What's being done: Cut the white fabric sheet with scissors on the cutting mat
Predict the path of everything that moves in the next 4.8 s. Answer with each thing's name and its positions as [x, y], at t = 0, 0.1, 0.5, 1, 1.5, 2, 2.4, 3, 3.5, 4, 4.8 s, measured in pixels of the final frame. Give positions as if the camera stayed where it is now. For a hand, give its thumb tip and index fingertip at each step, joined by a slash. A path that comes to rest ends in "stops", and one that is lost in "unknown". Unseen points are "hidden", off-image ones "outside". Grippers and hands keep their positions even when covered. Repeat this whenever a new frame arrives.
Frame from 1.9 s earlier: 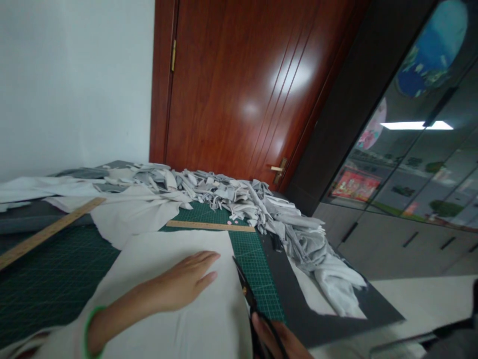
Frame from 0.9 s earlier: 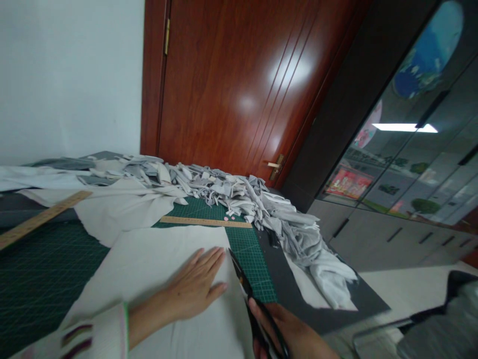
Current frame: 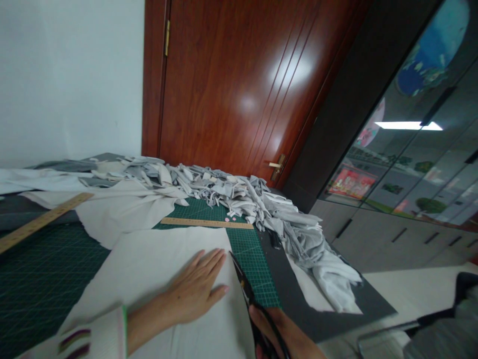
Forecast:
black tailor's scissors: [250, 296] [250, 296] [251, 297] [251, 295] [246, 287] [245, 288] [245, 287] [247, 288] [245, 280] [243, 274] [242, 277]

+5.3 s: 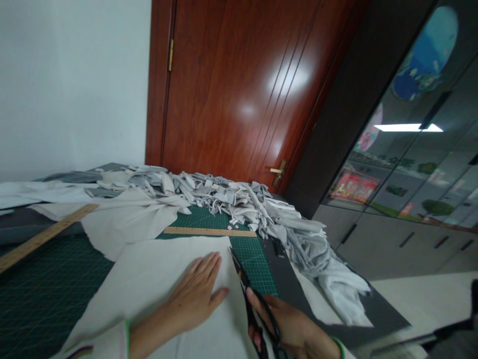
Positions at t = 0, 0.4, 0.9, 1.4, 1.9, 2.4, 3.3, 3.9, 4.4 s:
black tailor's scissors: [248, 287] [245, 280] [243, 280] [243, 280] [243, 279] [245, 279] [242, 270] stops
right hand: [248, 286]/[247, 324] [243, 276]/[245, 311] [241, 281]/[241, 311] [241, 280]/[240, 311] [243, 281]/[241, 307] [244, 278]/[244, 310] [240, 270]/[240, 294] [242, 271]/[240, 297] [241, 271]/[243, 300]

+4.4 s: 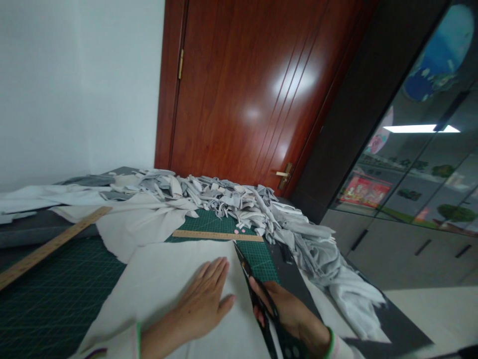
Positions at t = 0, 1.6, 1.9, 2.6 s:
black tailor's scissors: [251, 276] [267, 271] [277, 278] [288, 255]
short wooden ruler: [217, 236] [228, 235] [234, 243] [234, 243]
thin white fabric strip: [273, 335] [287, 305] [302, 314] [320, 289]
right hand: [250, 276]/[252, 307] [269, 275]/[269, 297] [278, 281]/[283, 305] [285, 263]/[286, 260]

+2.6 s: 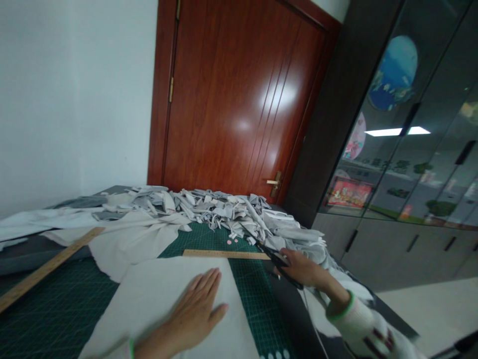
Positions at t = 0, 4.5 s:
white fabric sheet: [173, 310] outside
short wooden ruler: [227, 254] [175, 265]
left hand: [226, 308]/[223, 276] [81, 355]/[80, 337]
right hand: [275, 269]/[277, 266] [222, 272]/[216, 267]

